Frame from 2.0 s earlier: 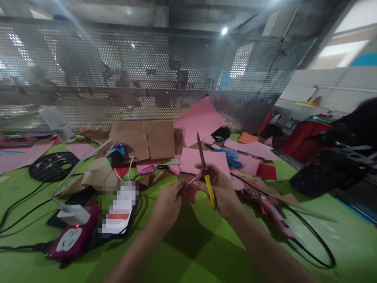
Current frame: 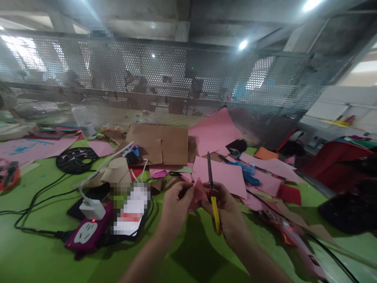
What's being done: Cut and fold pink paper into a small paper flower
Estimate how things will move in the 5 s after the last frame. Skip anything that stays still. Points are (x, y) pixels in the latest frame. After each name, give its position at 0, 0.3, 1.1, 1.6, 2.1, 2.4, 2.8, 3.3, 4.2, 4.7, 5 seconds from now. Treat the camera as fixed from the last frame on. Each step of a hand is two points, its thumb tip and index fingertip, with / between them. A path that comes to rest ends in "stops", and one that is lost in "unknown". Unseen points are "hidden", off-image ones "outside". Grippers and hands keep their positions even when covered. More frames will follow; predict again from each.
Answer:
yellow-handled scissors: (213, 194) (213, 191) (206, 205) (205, 205) (206, 204) (205, 203) (205, 202) (205, 203) (212, 162) (214, 165) (214, 165)
small folded pink paper triangle: (198, 194) (185, 186) (181, 183) (181, 183) (182, 183) (181, 182) (183, 185) (184, 186) (186, 188) (196, 196) (211, 191)
left hand: (195, 186)/(197, 190) (181, 177)/(183, 178) (178, 173)/(178, 177) (178, 174)/(179, 177) (177, 174)/(179, 176) (177, 173)/(179, 175) (180, 176)/(182, 179) (181, 175)/(182, 180) (183, 178)/(184, 181) (193, 192)/(200, 189) (196, 189)/(197, 189)
right hand: (198, 200)/(204, 186) (202, 203)/(205, 187) (199, 212)/(195, 204) (197, 210)/(196, 207) (197, 210)/(195, 207) (195, 211)/(195, 207) (197, 211)/(195, 204) (196, 209)/(197, 208) (211, 159)/(212, 155) (198, 188)/(200, 188) (221, 182)/(223, 185)

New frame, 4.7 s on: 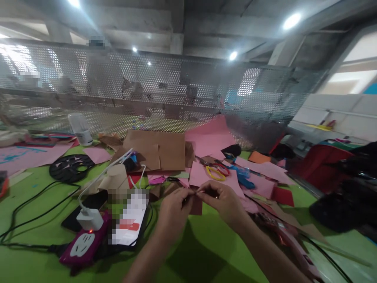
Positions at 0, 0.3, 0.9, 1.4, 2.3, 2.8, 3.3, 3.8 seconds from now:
small folded pink paper triangle: (195, 200) (209, 195) (207, 199) (201, 203) (200, 195) (205, 193) (205, 189) (206, 186)
left hand: (192, 196)/(198, 193) (194, 193)/(195, 194) (194, 191)/(192, 194) (195, 193)/(191, 198) (194, 190)/(196, 197) (195, 194)/(192, 202) (192, 193)/(190, 202) (192, 192)/(191, 196)
right hand: (197, 192)/(198, 192) (218, 186)/(220, 189) (217, 189)/(219, 194) (209, 195)/(211, 199) (207, 195)/(207, 195) (211, 193)/(211, 192) (213, 189)/(212, 184) (216, 186)/(216, 181)

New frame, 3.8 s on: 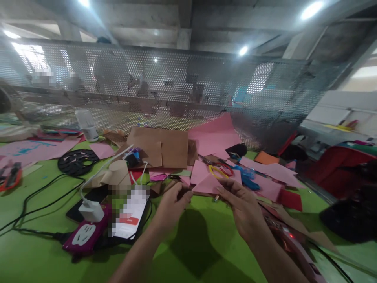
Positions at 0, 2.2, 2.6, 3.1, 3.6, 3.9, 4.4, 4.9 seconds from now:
small folded pink paper triangle: (206, 186) (198, 189) (196, 196) (198, 197) (201, 187) (190, 186) hidden hidden
pink paper sheet: (216, 177) (216, 177) (216, 177) (216, 177) (216, 177) (216, 177) (214, 174) (230, 154)
left hand: (192, 190)/(191, 195) (195, 193)/(196, 196) (191, 194)/(187, 206) (198, 198)/(194, 207) (174, 178)/(175, 189) (180, 184)/(182, 193) (187, 206)/(186, 209) (177, 187)/(172, 170)

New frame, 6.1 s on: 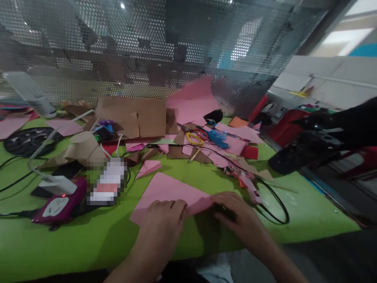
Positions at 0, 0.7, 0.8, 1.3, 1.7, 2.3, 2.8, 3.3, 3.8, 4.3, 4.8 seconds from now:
pink paper sheet: (172, 200) (176, 197) (176, 196) (178, 195) (180, 196) (179, 197) (180, 197) (180, 196) (178, 195) (171, 195) (171, 196)
left hand: (179, 209)/(182, 213) (171, 195)/(170, 199) (171, 195)/(170, 199) (170, 195)/(169, 196) (169, 196)/(168, 199) (170, 196)/(166, 198) (168, 196)/(168, 198) (168, 194)/(169, 191) (170, 195)/(170, 196) (189, 232)/(189, 203) (194, 247)/(193, 209)
right hand: (218, 209)/(209, 202) (214, 206)/(204, 194) (215, 206)/(204, 193) (221, 216)/(200, 199) (224, 228)/(204, 210) (222, 229)/(203, 211) (222, 226)/(203, 209) (220, 223)/(203, 208) (213, 223)/(199, 204) (207, 224)/(195, 207) (207, 233)/(195, 206)

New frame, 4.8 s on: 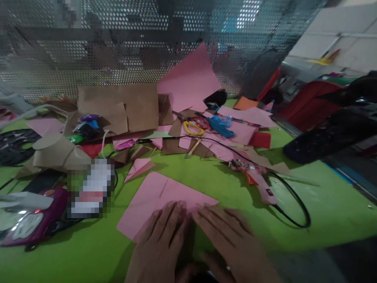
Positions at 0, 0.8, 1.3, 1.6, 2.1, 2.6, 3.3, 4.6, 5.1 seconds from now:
pink paper sheet: (165, 200) (167, 201) (162, 202) (163, 204) (164, 204) (169, 187) (177, 158) (182, 153) (178, 142)
left hand: (192, 259)/(191, 214) (159, 269)/(161, 229) (139, 263)/(149, 233) (144, 263)/(151, 234) (142, 258)/(147, 233) (125, 234)/(113, 196) (148, 149)/(152, 155) (151, 155)/(149, 155) (146, 150)/(146, 148)
right hand: (207, 244)/(192, 214) (219, 231)/(205, 207) (204, 207)/(200, 196) (180, 193)/(177, 177) (176, 196)/(178, 184) unknown

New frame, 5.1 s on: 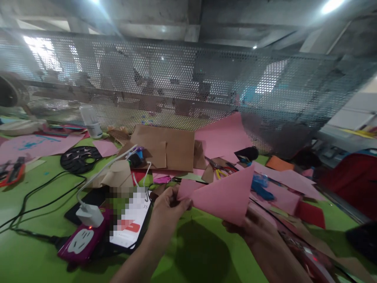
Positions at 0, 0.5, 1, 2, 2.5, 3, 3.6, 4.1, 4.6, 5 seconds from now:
pink paper sheet: (223, 198) (231, 272) outside outside outside outside outside outside stops
left hand: (193, 198)/(189, 194) (172, 254)/(195, 243) (178, 264)/(183, 255) (168, 277)/(183, 270) outside/(199, 267) outside/(205, 266) outside/(201, 270) outside/(184, 273) outside/(178, 259) (180, 278)/(183, 241)
right hand: (241, 213)/(230, 205) (237, 260)/(223, 250) (234, 265)/(219, 240) (252, 279)/(226, 270) outside/(225, 273) outside/(225, 269) outside/(201, 268) outside/(219, 268) outside/(223, 281) outside

